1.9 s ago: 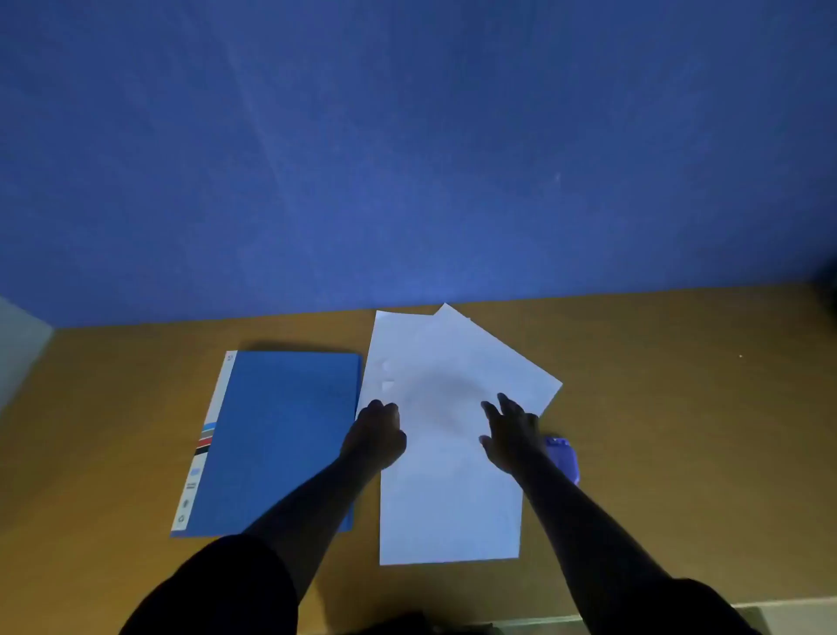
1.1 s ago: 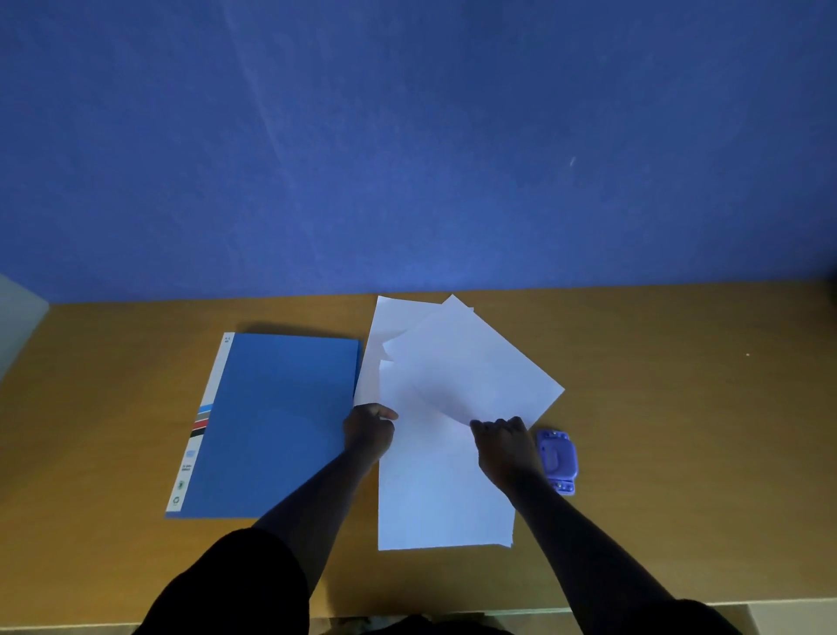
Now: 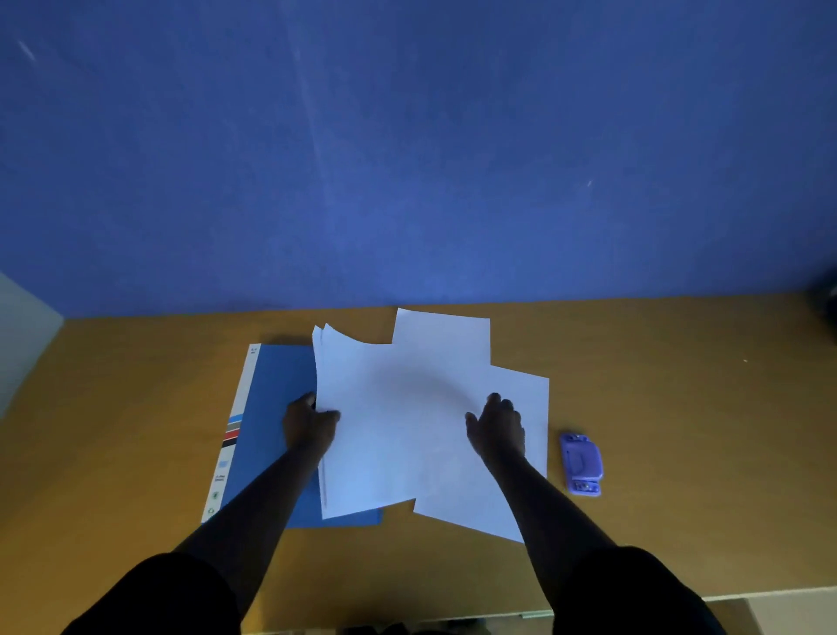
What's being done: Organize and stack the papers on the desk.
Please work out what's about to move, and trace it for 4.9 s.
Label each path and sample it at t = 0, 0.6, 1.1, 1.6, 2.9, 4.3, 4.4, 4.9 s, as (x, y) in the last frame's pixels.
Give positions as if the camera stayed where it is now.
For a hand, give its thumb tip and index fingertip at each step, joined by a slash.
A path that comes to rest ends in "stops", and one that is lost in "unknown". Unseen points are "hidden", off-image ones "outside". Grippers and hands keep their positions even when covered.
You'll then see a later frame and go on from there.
stack of white papers: (373, 422) (329, 417) (338, 416) (379, 417) (390, 422) (402, 423) (404, 425) (406, 440)
white paper sheet: (442, 367) (424, 372) (418, 365) (373, 417) hidden hidden hidden hidden
white paper sheet: (484, 456) (484, 456) (484, 456) (484, 456) (488, 435) (463, 420) (468, 424) (441, 426)
left hand: (338, 415)/(334, 407) (289, 403)/(286, 396) (292, 405)/(292, 397) (329, 403)/(338, 395) (349, 423)/(345, 397) (380, 399)/(386, 386) (384, 401)/(390, 388) (361, 422)/(368, 408)
right hand: (470, 414)/(489, 404) (456, 423)/(484, 415) (485, 402)/(486, 388) (443, 434)/(452, 422) (533, 458)/(535, 454) (472, 398)/(470, 403) (473, 405)/(470, 410) (482, 404)/(479, 399)

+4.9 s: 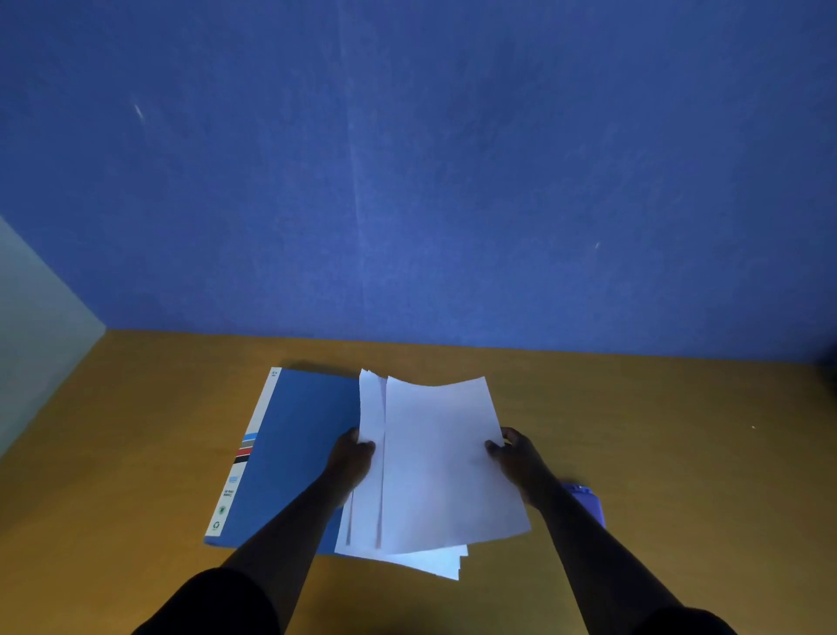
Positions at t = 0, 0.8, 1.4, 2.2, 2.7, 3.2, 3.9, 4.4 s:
stack of white papers: (412, 471) (419, 482) (425, 463) (451, 412) (481, 381) (475, 398) (476, 405) (452, 377)
left hand: (371, 449)/(378, 436) (405, 447)/(394, 450) (393, 458)/(392, 432) (407, 415)/(407, 412) (434, 398)/(429, 385) (442, 393)/(433, 378) (449, 407)/(440, 399) (422, 386)/(413, 374)
right hand: (489, 443)/(486, 438) (458, 465)/(459, 456) (464, 440)/(471, 454) (498, 415)/(498, 408) (508, 407)/(515, 389) (498, 398)/(506, 388) (499, 414)/(508, 401) (505, 416)/(508, 411)

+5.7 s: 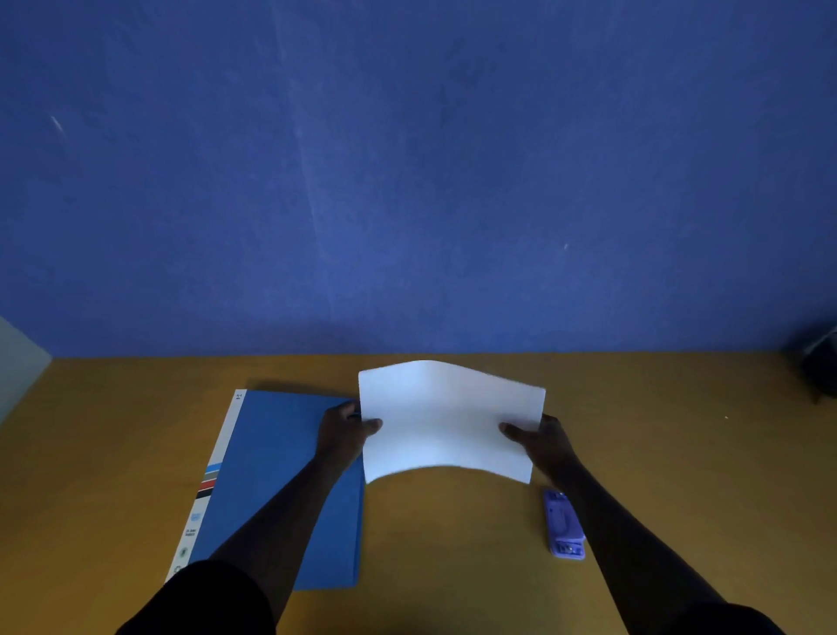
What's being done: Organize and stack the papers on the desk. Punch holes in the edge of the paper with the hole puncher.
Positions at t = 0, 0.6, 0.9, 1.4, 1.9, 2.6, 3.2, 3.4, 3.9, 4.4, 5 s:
stack of white papers: (449, 419) (456, 408) (458, 406) (453, 415) (445, 403) (434, 417) (439, 416) (443, 419) (435, 407) (425, 394) (420, 392)
purple hole punch: (564, 526) (564, 526) (564, 526) (564, 526) (564, 526) (564, 526) (564, 526) (564, 526) (549, 517) (481, 488) (453, 469)
left hand: (380, 423)/(380, 415) (400, 424)/(385, 418) (406, 429)/(392, 414) (398, 428)/(386, 422) (397, 426)/(392, 419) (396, 452)/(388, 436) (400, 456)/(393, 444) (403, 458)/(397, 443) (401, 447)/(393, 433) (390, 435)/(382, 425) (387, 434)/(378, 425)
right hand: (499, 429)/(505, 421) (499, 430)/(506, 418) (494, 433)/(503, 415) (499, 431)/(505, 423) (494, 420)/(495, 411) (502, 426)/(499, 413) (561, 470)/(560, 469) (561, 505)/(583, 512) (544, 509)/(555, 516) (480, 485)/(478, 482) (453, 460)/(452, 457)

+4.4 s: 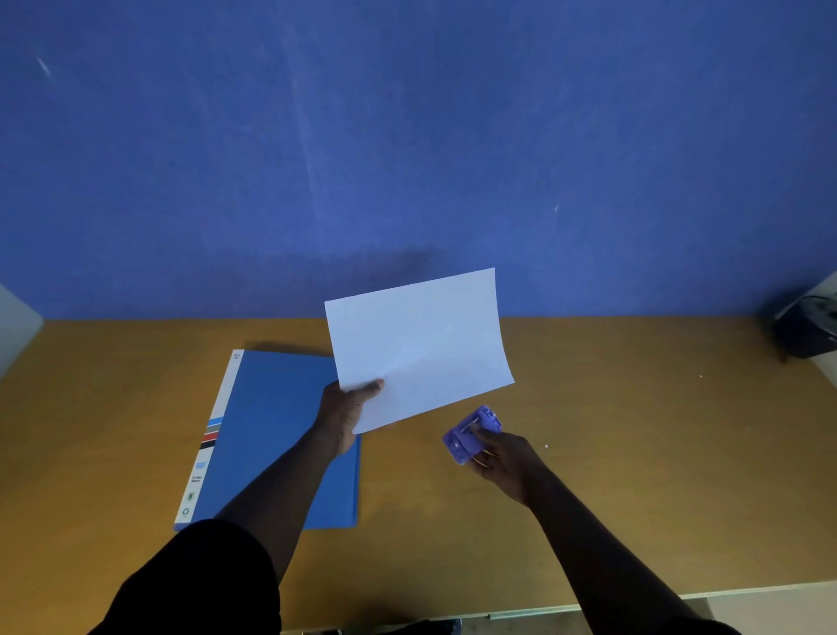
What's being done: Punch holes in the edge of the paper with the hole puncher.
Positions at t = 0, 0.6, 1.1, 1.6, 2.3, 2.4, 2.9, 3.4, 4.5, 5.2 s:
purple hole punch: (472, 435) (446, 416) (447, 407) stops
right hand: (471, 431)/(469, 430) (447, 407)/(445, 406) (449, 397)/(449, 398) stops

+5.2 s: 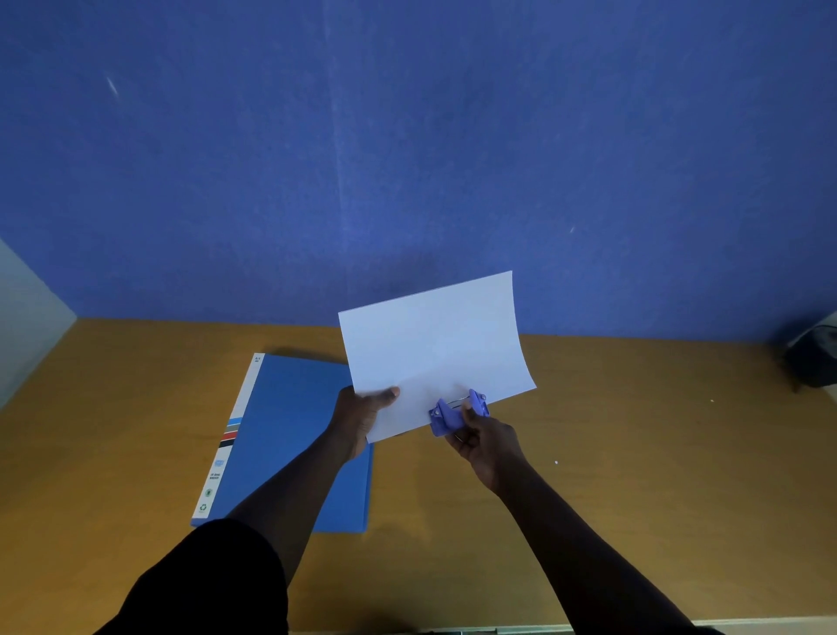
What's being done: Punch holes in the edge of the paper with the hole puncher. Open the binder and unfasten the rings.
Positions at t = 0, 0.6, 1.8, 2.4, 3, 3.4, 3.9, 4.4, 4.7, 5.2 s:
stack of white papers: (435, 355) (448, 354) (440, 368) (437, 392) (452, 388) (450, 415) stops
purple hole punch: (459, 412) (472, 415) (526, 468) stops
left hand: (400, 391)/(391, 385) (413, 390)/(404, 381) (401, 391)/(391, 382) (395, 374)/(386, 346) (400, 393)/(398, 393) (399, 425)/(400, 425) (390, 419)/(389, 423) (336, 453)/(335, 433) (301, 518)/(317, 445) (284, 522)/(304, 455)
right hand: (460, 408)/(460, 408) (473, 412)/(470, 408) (533, 460)/(539, 466) (480, 372)/(481, 367) (498, 381)/(497, 385) (484, 402)/(486, 405) (497, 406)/(497, 417) (441, 423)/(434, 418) (386, 462)/(384, 450) (381, 470)/(376, 486)

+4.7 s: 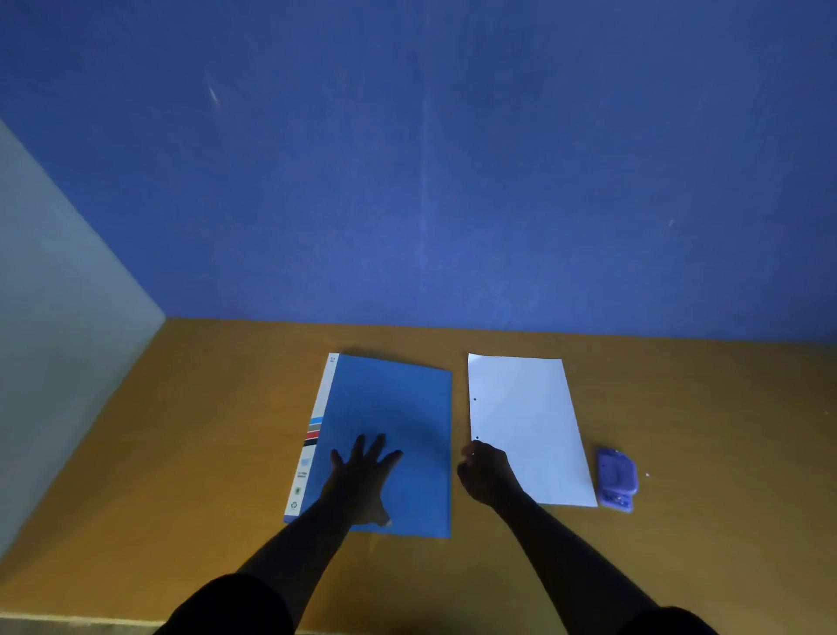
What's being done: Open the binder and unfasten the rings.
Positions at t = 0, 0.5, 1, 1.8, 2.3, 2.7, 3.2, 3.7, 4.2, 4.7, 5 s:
blue ring binder: (377, 441) (376, 441) (378, 420) (352, 428) stops
left hand: (387, 521)/(397, 447) (371, 524)/(386, 457) (346, 476)/(348, 428) (270, 474)/(263, 480) (273, 459)/(247, 469) (347, 440)/(359, 433) (350, 438)/(359, 445) (353, 439)/(358, 438) (358, 441)/(346, 425) (364, 423)/(353, 417) (355, 436)/(355, 430)
right hand: (469, 468)/(464, 455) (466, 477)/(458, 492) (450, 473)/(449, 480) (491, 474)/(497, 478) (448, 446)/(452, 435) (369, 437)/(366, 426) (370, 427)/(374, 429) (370, 421)/(371, 430) (363, 422)/(366, 420) (375, 432)/(364, 435) (375, 435)/(364, 438)

